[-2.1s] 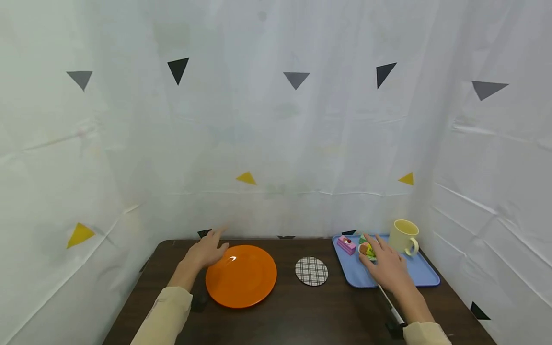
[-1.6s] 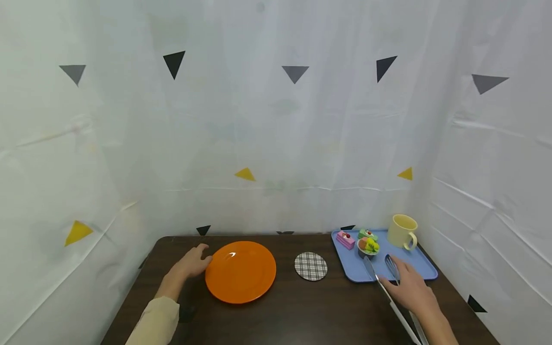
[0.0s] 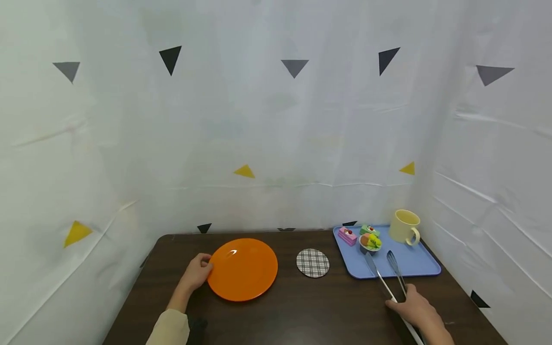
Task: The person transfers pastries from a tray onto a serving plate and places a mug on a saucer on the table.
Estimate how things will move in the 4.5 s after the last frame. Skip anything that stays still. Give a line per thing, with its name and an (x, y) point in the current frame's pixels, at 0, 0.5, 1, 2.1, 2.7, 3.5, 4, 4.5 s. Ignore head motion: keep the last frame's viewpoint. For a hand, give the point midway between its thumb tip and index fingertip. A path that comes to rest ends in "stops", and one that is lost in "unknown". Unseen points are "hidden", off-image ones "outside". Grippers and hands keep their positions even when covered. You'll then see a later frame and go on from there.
metal tongs: (396, 291) (388, 288) (384, 277) (383, 267) (388, 269) (385, 275) (367, 267) (337, 263)
toy fruit tart: (371, 242) (371, 242) (371, 242) (371, 241) (372, 240) (371, 241) (357, 228) (332, 223)
right hand: (397, 293) (397, 292) (396, 282) (388, 267) (389, 268) (387, 267) (375, 256) (350, 250)

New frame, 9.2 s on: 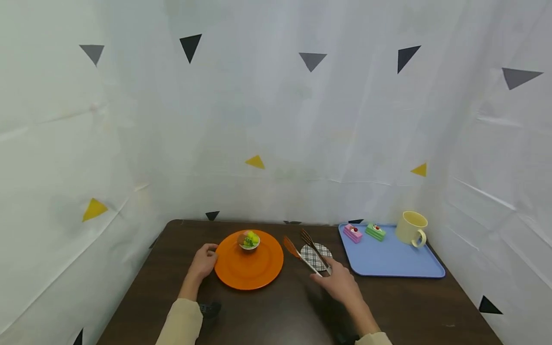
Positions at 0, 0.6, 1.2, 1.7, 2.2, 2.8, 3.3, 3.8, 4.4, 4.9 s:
metal tongs: (318, 265) (355, 262) (378, 257) (379, 257) (378, 258) (375, 261) (375, 262) (374, 261) (361, 255) (341, 250)
pink toy cake slice: (353, 233) (353, 233) (353, 233) (353, 233) (353, 233) (352, 232) (352, 232) (348, 229) (333, 220) (311, 215)
right hand: (317, 260) (353, 256) (375, 254) (377, 255) (374, 256) (371, 259) (372, 260) (371, 258) (356, 250) (337, 247)

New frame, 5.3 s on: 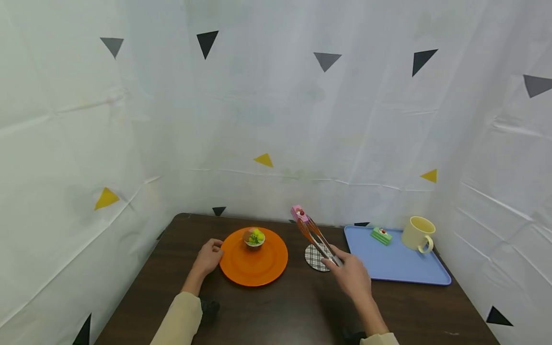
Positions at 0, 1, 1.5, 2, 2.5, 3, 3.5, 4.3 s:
metal tongs: (328, 252) (278, 270) (278, 277) (277, 277) (282, 278) (300, 271) (329, 266) (370, 264)
pink toy cake slice: (299, 214) (246, 240) (244, 251) (244, 255) stops
right hand: (326, 248) (282, 268) (278, 275) (278, 275) (284, 276) (302, 268) (328, 262) (367, 260)

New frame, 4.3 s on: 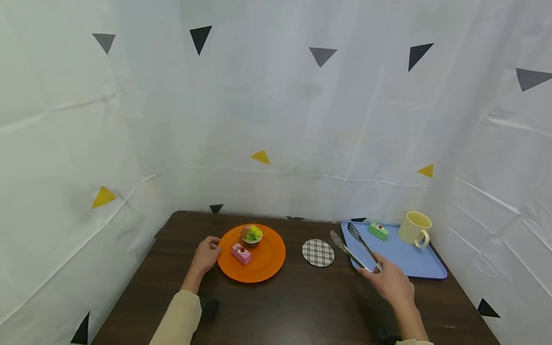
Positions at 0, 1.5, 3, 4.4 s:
metal tongs: (367, 260) (401, 254) (392, 255) (348, 248)
green toy cake slice: (379, 231) (379, 231) (372, 230) (320, 215)
right hand: (364, 256) (401, 252) (389, 253) (343, 244)

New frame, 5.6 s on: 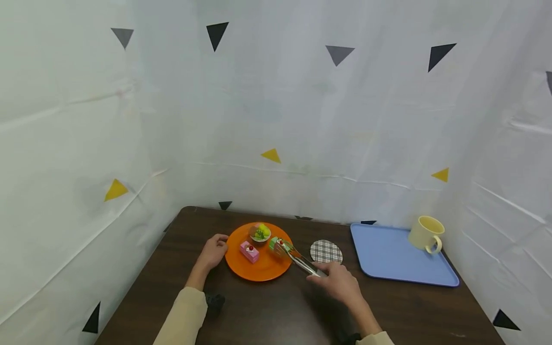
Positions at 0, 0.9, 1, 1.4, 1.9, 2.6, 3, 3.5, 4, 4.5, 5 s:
metal tongs: (308, 266) (302, 269) (301, 269) (301, 269) (307, 272) (333, 269) (360, 270) (396, 281) (414, 291) (414, 296) (413, 298)
right hand: (309, 266) (302, 268) (302, 268) (304, 268) (308, 270) (333, 265) (359, 268) (392, 280) (410, 290) (410, 298) (412, 303)

